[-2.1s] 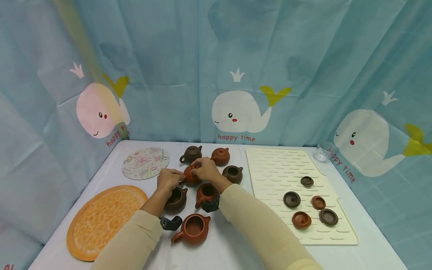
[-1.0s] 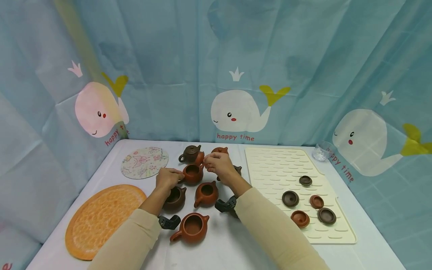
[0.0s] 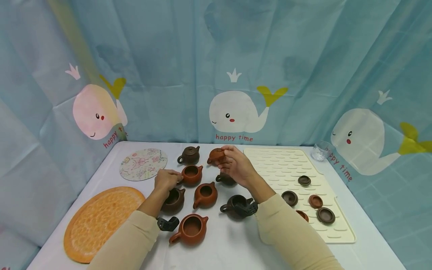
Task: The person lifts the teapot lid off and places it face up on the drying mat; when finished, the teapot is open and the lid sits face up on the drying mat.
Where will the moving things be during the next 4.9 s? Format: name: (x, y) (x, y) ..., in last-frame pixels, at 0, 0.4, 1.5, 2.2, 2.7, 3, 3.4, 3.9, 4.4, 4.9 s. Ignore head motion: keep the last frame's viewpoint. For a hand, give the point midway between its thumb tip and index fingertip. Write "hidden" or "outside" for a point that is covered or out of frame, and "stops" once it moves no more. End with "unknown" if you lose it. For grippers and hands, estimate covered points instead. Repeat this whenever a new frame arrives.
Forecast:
red clay teapot lid: (218, 156) (233, 154) (274, 160) (282, 172) (282, 178) stops
left hand: (176, 178) (176, 178) (176, 178) (176, 178) (176, 178) (176, 178) (176, 178) (174, 166) (179, 152) (189, 148)
right hand: (218, 151) (229, 153) (270, 161) (278, 172) (278, 179) (278, 181) (277, 180) (283, 172) (280, 159) (263, 153)

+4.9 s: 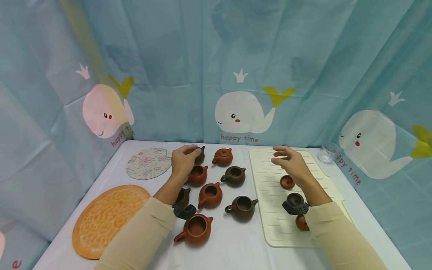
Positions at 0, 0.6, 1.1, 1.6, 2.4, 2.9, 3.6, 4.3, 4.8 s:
left hand: (194, 148) (202, 150) (205, 150) (207, 151) (212, 153) (211, 158) stops
right hand: (269, 154) (254, 149) (243, 148) (233, 148) (222, 148) (219, 150) (219, 152) (224, 148) (225, 143)

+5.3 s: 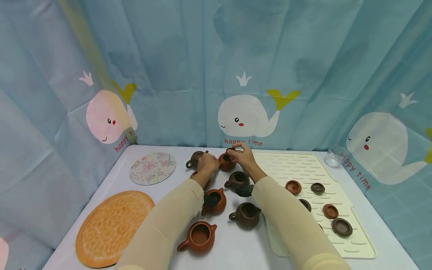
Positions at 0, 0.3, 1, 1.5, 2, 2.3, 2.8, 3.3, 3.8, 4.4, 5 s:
small red clay teapot lid: (231, 150) (232, 150) (244, 148) (259, 146) (278, 148) (290, 149) (307, 154) (314, 161) (313, 169) (312, 174) (310, 175)
right hand: (226, 149) (226, 150) (237, 149) (253, 147) (272, 149) (285, 150) (303, 154) (310, 161) (309, 170) (308, 175) (306, 176)

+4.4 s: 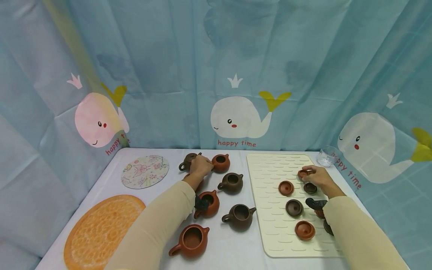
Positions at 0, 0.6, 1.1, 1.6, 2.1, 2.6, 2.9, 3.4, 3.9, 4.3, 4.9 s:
left hand: (208, 166) (208, 166) (206, 160) (198, 152) (184, 150) (176, 153) (174, 158) (173, 162) (177, 164) stops
right hand: (300, 175) (299, 176) (303, 171) (307, 164) (304, 159) (290, 155) (280, 154) (264, 150) (240, 145) (219, 145) (200, 151)

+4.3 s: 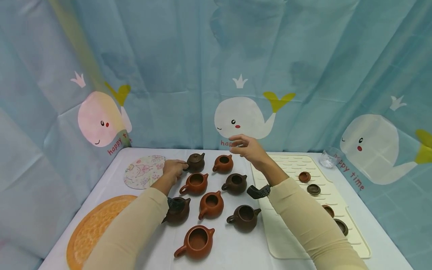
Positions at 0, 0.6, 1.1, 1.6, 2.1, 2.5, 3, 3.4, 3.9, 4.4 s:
dark brown teapot lid: (195, 157) (195, 157) (195, 157) (194, 158) (194, 158) (194, 157) (194, 157) (195, 154) (197, 151) (202, 150)
right hand: (225, 145) (204, 151) (195, 155) (191, 156) (191, 155) (190, 156) (189, 156) (193, 153) (196, 154) (201, 148)

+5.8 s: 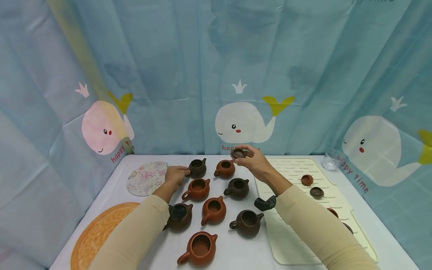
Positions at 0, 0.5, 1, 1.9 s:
dark brown teapot lid: (238, 154) (257, 157) (276, 163) (282, 172)
right hand: (232, 155) (251, 157) (270, 163) (277, 173)

